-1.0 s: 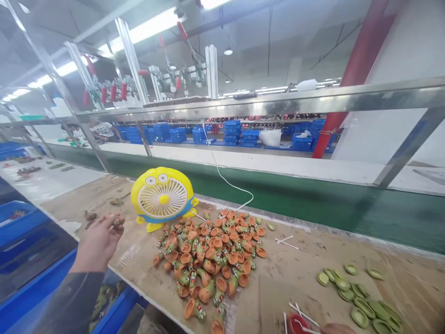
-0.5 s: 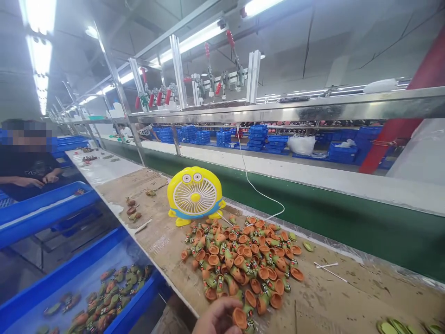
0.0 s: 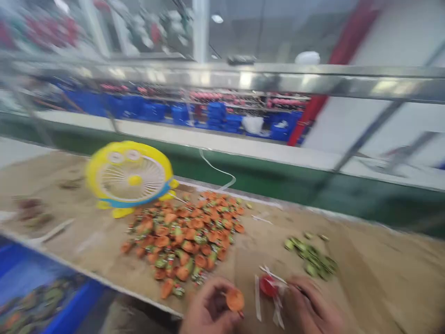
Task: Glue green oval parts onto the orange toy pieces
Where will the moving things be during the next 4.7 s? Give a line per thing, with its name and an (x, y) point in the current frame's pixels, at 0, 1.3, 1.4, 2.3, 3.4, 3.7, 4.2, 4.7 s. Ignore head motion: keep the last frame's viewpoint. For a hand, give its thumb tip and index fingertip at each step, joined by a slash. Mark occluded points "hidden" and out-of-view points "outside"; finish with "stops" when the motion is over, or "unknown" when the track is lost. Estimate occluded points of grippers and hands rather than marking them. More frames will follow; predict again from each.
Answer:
orange toy piece with green face: (235, 300) (245, 307) (245, 306) (239, 296) (248, 301) (240, 296) (240, 296) (244, 299)
white cotton swab: (281, 285) (265, 304) (266, 303) (275, 280) (267, 301) (279, 280) (279, 280) (273, 298)
left hand: (239, 319)/(232, 294) (248, 314)/(244, 300) (250, 314)/(244, 298) (243, 304)/(235, 286) (253, 307)/(245, 289) (252, 305)/(243, 281) (251, 302)/(241, 285) (257, 306)/(244, 293)
right hand: (288, 288)/(282, 284) (280, 299)/(273, 300) (281, 298)/(274, 299) (281, 278)/(274, 279) (282, 301)/(274, 301) (286, 279)/(279, 280) (290, 280)/(282, 281) (289, 298)/(283, 297)

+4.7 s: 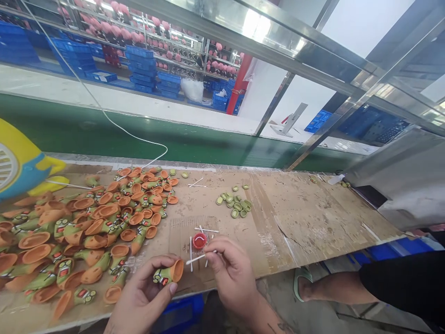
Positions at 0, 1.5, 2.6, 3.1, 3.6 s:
white cotton swab: (198, 258) (207, 240) stops
left hand: (182, 273)/(173, 265) (169, 266)/(169, 251) (168, 267)/(171, 255) unknown
right hand: (210, 252)/(204, 254) (214, 238)/(208, 241) (215, 234)/(210, 236) (237, 218)/(234, 214) (238, 235)/(235, 226)

